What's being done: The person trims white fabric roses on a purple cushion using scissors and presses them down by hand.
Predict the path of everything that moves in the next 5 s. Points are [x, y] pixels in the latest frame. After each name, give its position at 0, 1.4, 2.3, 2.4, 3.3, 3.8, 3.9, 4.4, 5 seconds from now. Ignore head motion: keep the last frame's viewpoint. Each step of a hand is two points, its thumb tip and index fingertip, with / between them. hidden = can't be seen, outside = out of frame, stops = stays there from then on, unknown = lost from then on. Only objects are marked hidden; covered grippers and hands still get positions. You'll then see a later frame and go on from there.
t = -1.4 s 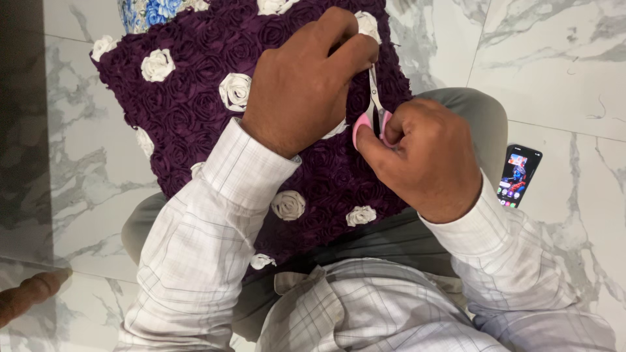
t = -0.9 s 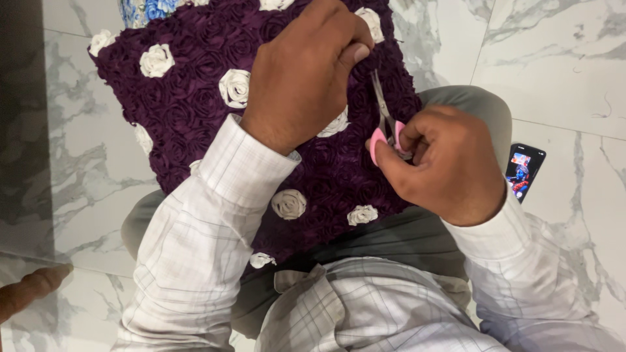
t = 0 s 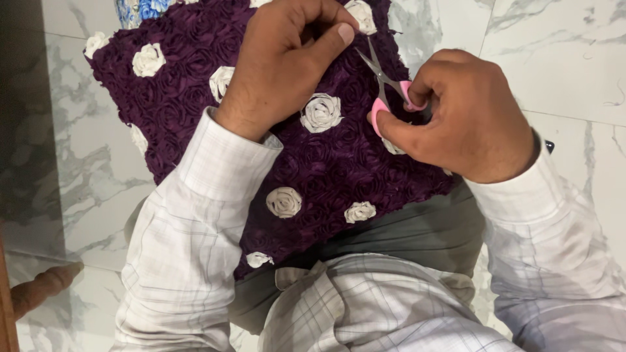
pink-handled scissors: [385, 84] [385, 80] [392, 68] [398, 73] [371, 89] [372, 89] [374, 89] [479, 139] [466, 157]
left hand: [351, 29]/[349, 26] [349, 32]/[333, 46] [340, 21]/[337, 21] [340, 19]/[339, 19] [347, 23]/[348, 29] [347, 23]/[338, 43] [344, 23]/[341, 35] [250, 118]/[247, 123] [304, 213]/[304, 197]
right hand: [380, 116]/[425, 110] [383, 116]/[427, 102] [390, 97]/[427, 95] [399, 104]/[433, 97] [367, 125]/[410, 113] [367, 116]/[406, 113] [371, 115]/[408, 118] [466, 158]/[491, 160] [461, 175]/[470, 171]

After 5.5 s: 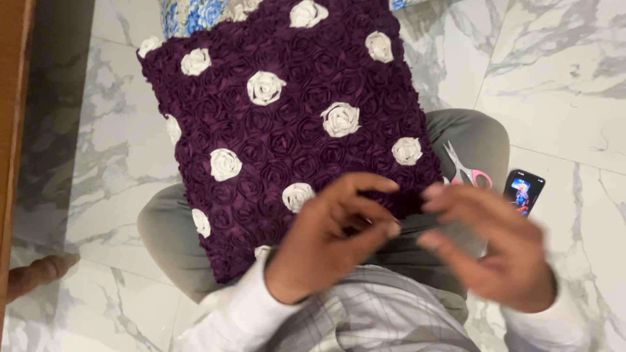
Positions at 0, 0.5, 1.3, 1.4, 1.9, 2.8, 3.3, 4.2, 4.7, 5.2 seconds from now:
purple cushion with white fabric roses: [295, 122] [295, 122] [295, 122] [295, 122] [295, 122] [295, 122] [295, 122] [281, 135] [254, 125] [232, 128]
left hand: [389, 234]/[389, 191] [396, 207]/[406, 179] [366, 68]/[360, 68] [363, 63]/[357, 63] [384, 86]/[371, 68] [344, 99]/[335, 95] [315, 86]/[318, 88] [365, 184]/[284, 138] [365, 206]/[316, 160] [364, 206]/[319, 159]
right hand: [430, 235]/[437, 205] [436, 222]/[438, 212] [467, 188]/[486, 191] [469, 187]/[486, 186] [473, 179]/[480, 175] [505, 183]/[521, 181] [586, 199]/[596, 198] [408, 140]/[431, 116] [334, 136]/[337, 93] [302, 116]/[307, 110]

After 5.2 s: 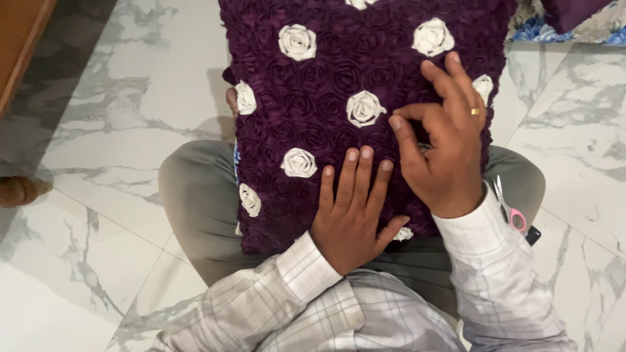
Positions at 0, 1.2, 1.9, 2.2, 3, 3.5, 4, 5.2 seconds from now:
purple cushion with white fabric roses: [362, 110] [362, 110] [362, 110] [362, 110] [362, 110] [362, 110] [362, 110] [354, 91]
left hand: [407, 218]/[384, 162] [410, 215]/[390, 162] [414, 214]/[394, 163] [415, 213]/[394, 161] [417, 213]/[398, 161] [419, 214]/[401, 161] [418, 215]/[400, 161] [295, 180]/[228, 140]
right hand: [393, 118]/[400, 114] [396, 116]/[410, 109] [428, 75]/[432, 87] [412, 82]/[413, 69] [389, 68]/[394, 69] [388, 81]/[407, 60] outside [483, 24]/outside

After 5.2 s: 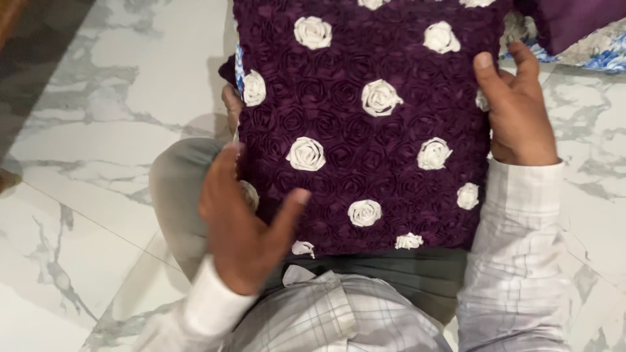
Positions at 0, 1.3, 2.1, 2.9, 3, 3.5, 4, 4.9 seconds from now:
pink-handled scissors: [499, 221] [499, 221] [487, 233] [478, 240] [478, 239] [495, 257] [476, 231] [439, 177]
purple cushion with white fabric roses: [368, 108] [320, 148] stops
left hand: [301, 191]/[236, 145] [366, 72]/[379, 50] [439, 133]/[420, 122] [450, 135]/[437, 128] [449, 134]/[439, 131] [432, 138]/[441, 132] [435, 134]/[426, 128] [453, 142]/[446, 131]
right hand: [485, 59]/[510, 36] [436, 270]/[451, 249] [463, 249]/[481, 247] [462, 258]/[477, 249] [462, 255]/[477, 250] [471, 265]/[470, 251] [462, 246]/[446, 245] [425, 198]/[432, 202]

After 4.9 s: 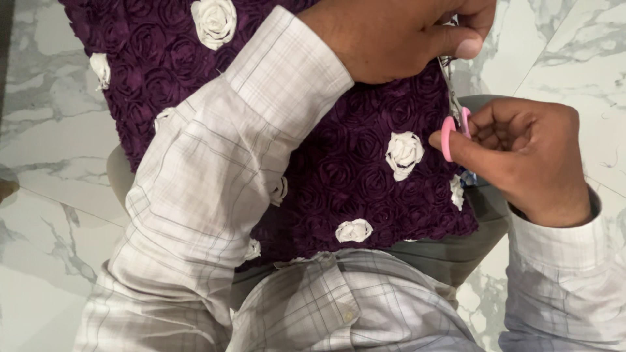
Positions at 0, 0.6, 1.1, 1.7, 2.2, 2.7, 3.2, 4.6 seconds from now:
pink-handled scissors: [454, 112] [455, 104] [456, 100] [524, 150] [526, 157] [566, 172] stops
left hand: [477, 50]/[464, 35] [483, 49]/[476, 36] [487, 42]/[476, 35] [406, 15]/[396, 27] [383, 221]/[384, 219] [442, 297]/[448, 286] [446, 299]/[456, 285] [368, 89]/[360, 87]
right hand: [445, 137]/[456, 139] [443, 128]/[453, 133] [444, 127]/[452, 135] [502, 171]/[519, 173] [498, 170]/[512, 174] [543, 227]/[525, 210] [448, 273]/[434, 269] [522, 165]/[551, 149]

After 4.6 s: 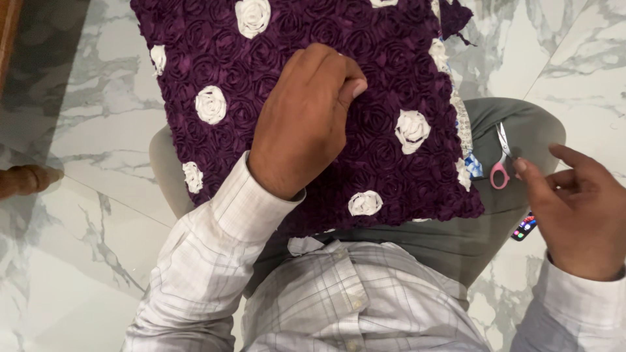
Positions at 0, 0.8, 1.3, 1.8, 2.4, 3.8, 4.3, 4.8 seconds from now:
pink-handled scissors: [506, 156] [506, 156] [506, 156] [506, 156] [506, 156] [511, 154] [538, 161] [399, 139]
left hand: [361, 84]/[354, 82] [378, 108]/[376, 73] [354, 80]/[342, 74] [371, 108]/[379, 71] [341, 89]/[339, 88] [344, 81]/[335, 84] [347, 86]/[338, 87] [351, 92]/[342, 90]
right hand: [519, 165]/[551, 152] [474, 169]/[496, 152] [476, 165]/[497, 152] [475, 164]/[495, 151] [481, 160]/[504, 143] [507, 179]/[529, 167] [526, 181]/[548, 177] [398, 167]/[428, 141]

